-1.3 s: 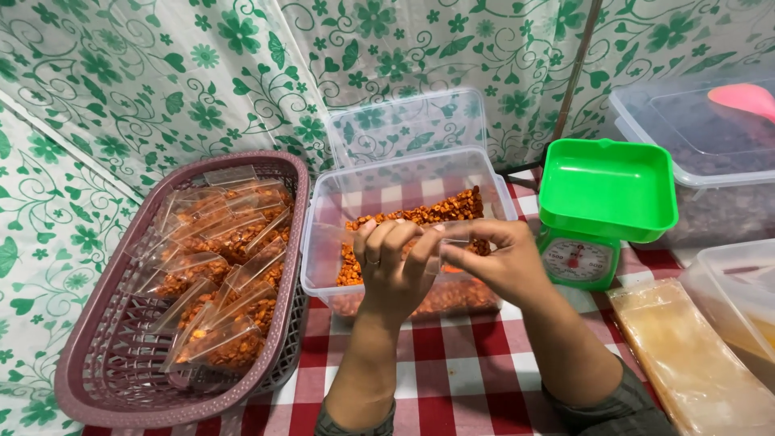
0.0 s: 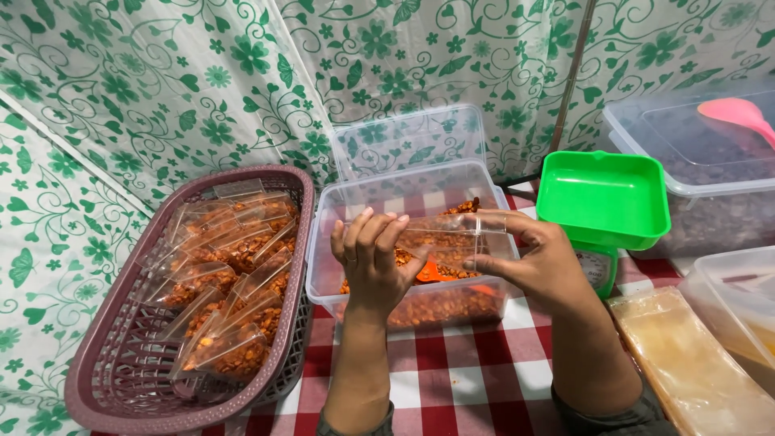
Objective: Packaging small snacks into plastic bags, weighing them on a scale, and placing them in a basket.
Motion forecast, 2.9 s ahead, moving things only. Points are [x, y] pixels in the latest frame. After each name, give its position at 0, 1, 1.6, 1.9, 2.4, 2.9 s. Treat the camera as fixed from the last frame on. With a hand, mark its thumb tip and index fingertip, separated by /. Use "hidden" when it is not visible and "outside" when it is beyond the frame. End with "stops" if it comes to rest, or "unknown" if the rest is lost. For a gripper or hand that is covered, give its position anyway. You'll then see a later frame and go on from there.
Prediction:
empty clear plastic bag: [434, 241] [439, 237] [440, 223] [441, 222] [437, 223] [434, 226]
left hand: [430, 242]/[404, 220] [421, 234]/[396, 213] [399, 245]/[359, 202] [392, 242]/[361, 205] [389, 240]/[361, 206] [379, 236]/[355, 209]
right hand: [465, 265]/[466, 223] [470, 259]/[474, 218] [481, 250]/[493, 210] [481, 249]/[493, 207] [478, 252]/[488, 210] [477, 255]/[481, 210]

